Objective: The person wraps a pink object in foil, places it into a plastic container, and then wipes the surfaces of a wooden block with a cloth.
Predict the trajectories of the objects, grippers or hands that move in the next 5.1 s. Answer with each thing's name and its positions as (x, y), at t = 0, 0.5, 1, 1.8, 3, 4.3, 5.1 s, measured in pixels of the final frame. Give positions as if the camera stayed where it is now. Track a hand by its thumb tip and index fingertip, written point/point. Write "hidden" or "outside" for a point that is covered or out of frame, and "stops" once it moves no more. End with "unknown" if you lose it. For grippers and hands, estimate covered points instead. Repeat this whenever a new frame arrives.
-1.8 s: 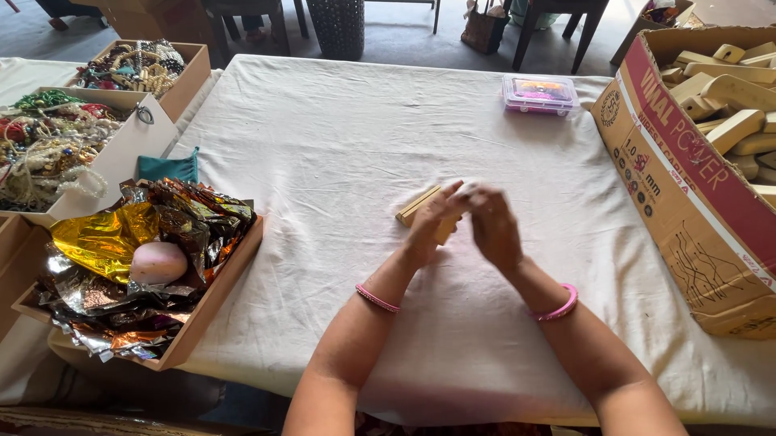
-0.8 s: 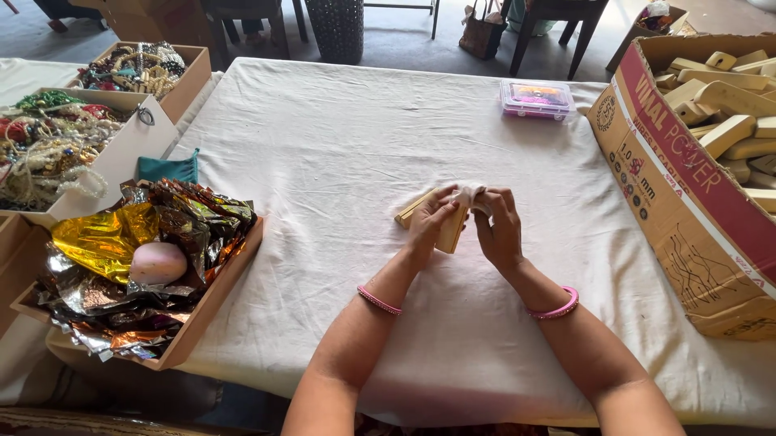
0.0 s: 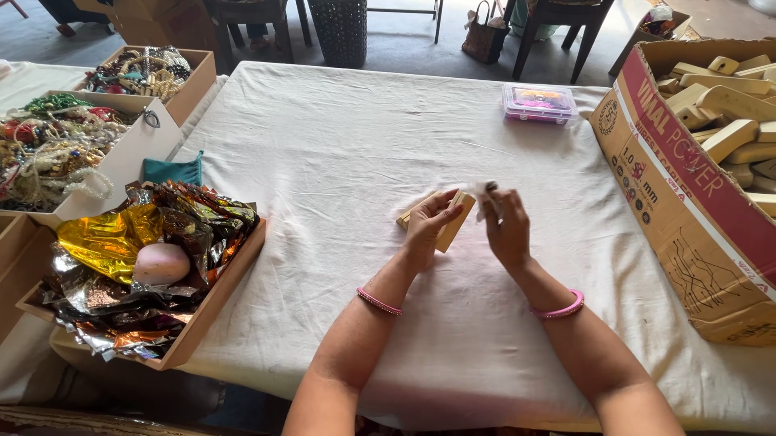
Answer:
white wiping cloth: (483, 196) (472, 203) (481, 197) (451, 222) (428, 233) (469, 211) (430, 235)
wooden block: (453, 223) (456, 229) (462, 212) (453, 247) (453, 247) (453, 247) (464, 232)
wooden block: (410, 214) (410, 214) (410, 214) (463, 203) (435, 208) (451, 206) (419, 196)
left hand: (458, 205)/(459, 191) (452, 203)/(462, 191) (464, 206)/(468, 201) (450, 207)/(461, 193) (420, 191)/(436, 179) (464, 220)/(464, 191) (407, 181)/(415, 164)
right hand: (484, 206)/(482, 201) (477, 212)/(480, 207) (482, 200)/(489, 199) (452, 232)/(454, 225) (432, 253)/(424, 235) (481, 213)/(473, 194) (438, 242)/(425, 230)

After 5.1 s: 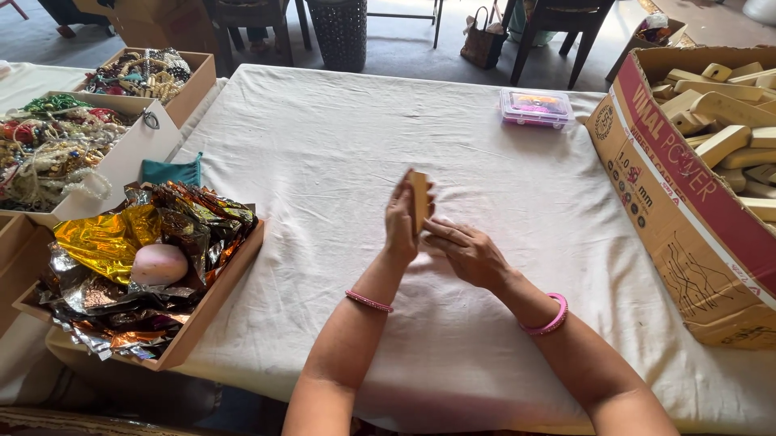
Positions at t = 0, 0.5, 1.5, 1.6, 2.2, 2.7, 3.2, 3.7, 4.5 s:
white wiping cloth: (428, 240) (476, 213) (478, 213) (486, 218) (452, 203) (443, 209) (420, 228) (449, 215) (438, 224)
wooden block: (462, 238) (467, 230) (459, 217) (462, 223) (453, 238) (430, 203) (415, 203) (439, 203) (432, 207)
wooden block: (418, 202) (431, 223) (446, 232) (444, 226) (442, 212) (444, 227) (448, 250) stops
left hand: (406, 186)/(413, 168) (447, 216)/(436, 201) (439, 207)/(445, 194) (440, 203)/(440, 191) (440, 207)/(449, 208) (419, 199)/(432, 193) (402, 190)/(413, 177) (429, 198)/(444, 186) (399, 192)/(434, 189)
right hand: (436, 247)/(423, 235) (467, 219)/(470, 207) (464, 210)/(472, 213) (463, 212)/(475, 218) (454, 224)/(452, 203) (423, 266)/(428, 213) (415, 297)/(402, 243) (429, 247)/(426, 228) (423, 261)/(418, 251)

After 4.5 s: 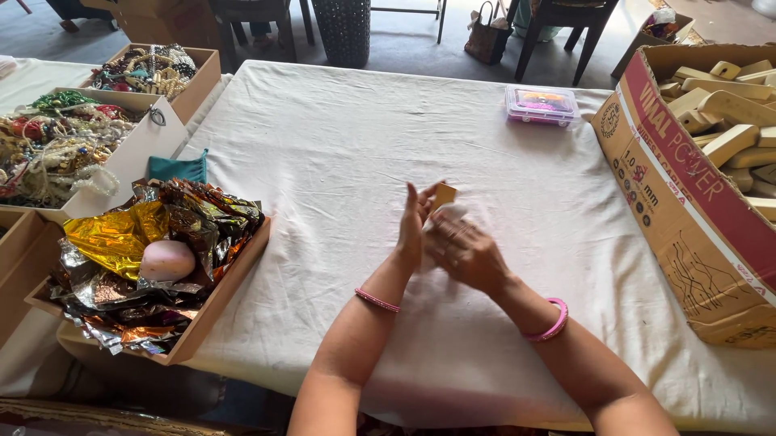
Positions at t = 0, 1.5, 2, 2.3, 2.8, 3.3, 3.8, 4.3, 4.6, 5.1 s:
white wiping cloth: (446, 218) (454, 210) (442, 225) (458, 206) (434, 235) (459, 213) (470, 208) (467, 211) (465, 215) (462, 221)
wooden block: (441, 200) (444, 198) (448, 208) (444, 206) (438, 204) (443, 225) (445, 235) (443, 237) stops
left hand: (407, 185)/(442, 183) (408, 185)/(455, 186) (406, 188)/(453, 189) (415, 187)/(456, 189) (427, 193)/(433, 177) (430, 191)/(454, 186) (447, 201)/(464, 198) (447, 205)/(460, 194) (443, 207)/(457, 193) (428, 191)/(460, 192)
right hand: (431, 254)/(426, 244) (441, 256)/(446, 213) (430, 286)/(426, 245) (442, 244)/(449, 200) (437, 251)/(430, 237) (443, 244)/(432, 236) (455, 234)/(449, 225) (462, 226)/(454, 212) (450, 231)/(447, 215) (459, 227)/(452, 213)

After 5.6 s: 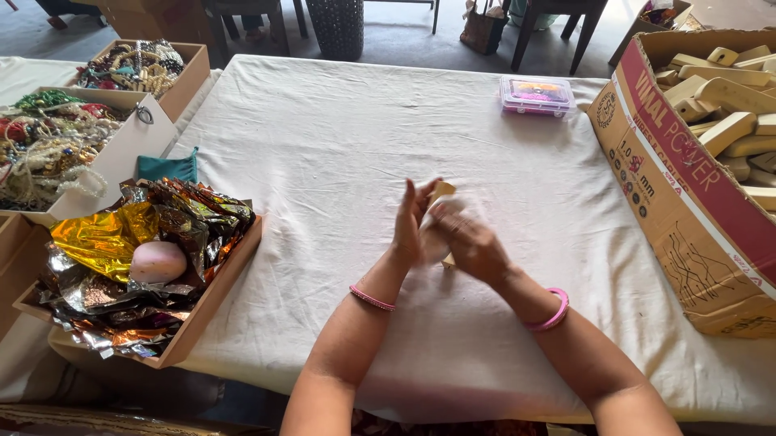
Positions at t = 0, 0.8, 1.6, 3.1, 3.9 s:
white wiping cloth: (441, 224) (459, 198) (468, 190) (460, 219) (447, 210)
wooden block: (440, 197) hidden (443, 220) (433, 208) (442, 193)
wooden block: (449, 259) (449, 259) (449, 259) hidden (425, 202)
left hand: (405, 181)/(443, 179) (456, 207)/(456, 179) (439, 192)/(456, 178) (432, 194)/(439, 195) (419, 186)/(445, 189)
right hand: (445, 226)/(439, 210) (464, 212)/(455, 201) (462, 214)/(452, 203) (452, 237)/(460, 210) (439, 237)/(437, 223)

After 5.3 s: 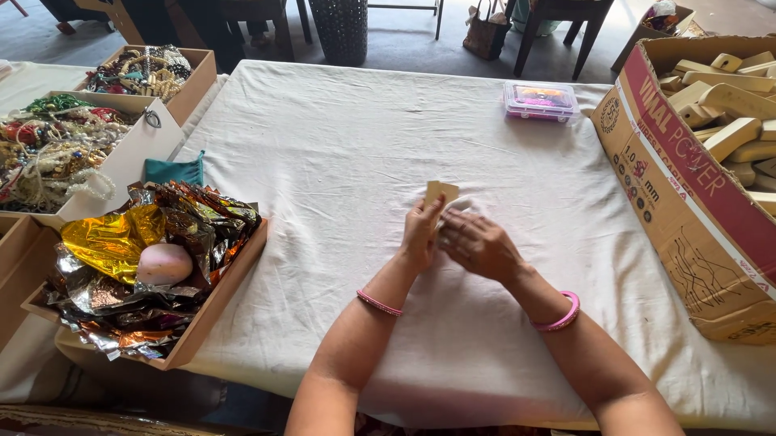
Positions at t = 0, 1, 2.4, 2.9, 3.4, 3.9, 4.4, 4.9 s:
white wiping cloth: (450, 222) (470, 198) (448, 218) (460, 206) (461, 202) (444, 224) (445, 230) (462, 207)
wooden block: (439, 202) (448, 218) (442, 196) (439, 220) (436, 225) (447, 217) (438, 218) (436, 225)
left hand: (440, 197)/(449, 199) (454, 206)/(455, 199) (431, 192)/(448, 194) (437, 200)/(450, 185) stops
right hand: (440, 248)/(439, 231) (455, 231)/(451, 220) (451, 237)/(440, 230) (459, 230)/(451, 218) (441, 251)/(443, 228) (432, 270)/(428, 252) (437, 262)/(440, 253) (445, 243)/(447, 219)

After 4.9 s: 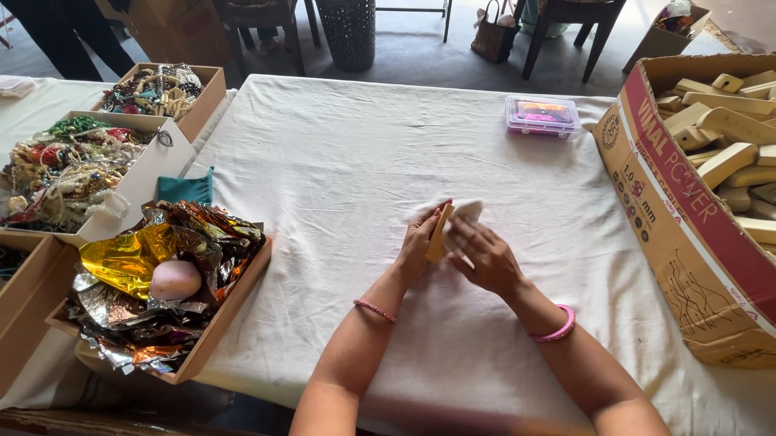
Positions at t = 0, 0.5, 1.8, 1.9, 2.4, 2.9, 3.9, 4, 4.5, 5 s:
white wiping cloth: (466, 214) (460, 212) (480, 221) (468, 222) (484, 208) (458, 236) (471, 220) (456, 226) (474, 230) (490, 234)
wooden block: hidden hidden (419, 225) (419, 225) (419, 225) (419, 225) (419, 225) (419, 225) (419, 225) (464, 211)
wooden block: (439, 233) hidden (456, 248) (465, 217) (456, 236) (457, 215) (454, 227) (462, 215) (387, 211) (445, 218)
left hand: (438, 212)/(452, 200) (443, 216)/(455, 203) (448, 217)/(472, 215) (442, 216)/(470, 209) (447, 213)/(468, 204) (444, 211)/(457, 201) (447, 217)/(461, 200) (446, 218)/(461, 202) (375, 205)/(382, 197) (445, 217)/(450, 213)
right hand: (448, 251)/(450, 227) (439, 268)/(439, 238) (473, 238)/(467, 225) (457, 253)/(447, 245) (474, 238)/(464, 228) (456, 258)/(452, 243) (465, 239)/(458, 228) (451, 253)/(437, 243) (412, 275)/(410, 246) (471, 228)/(485, 225)

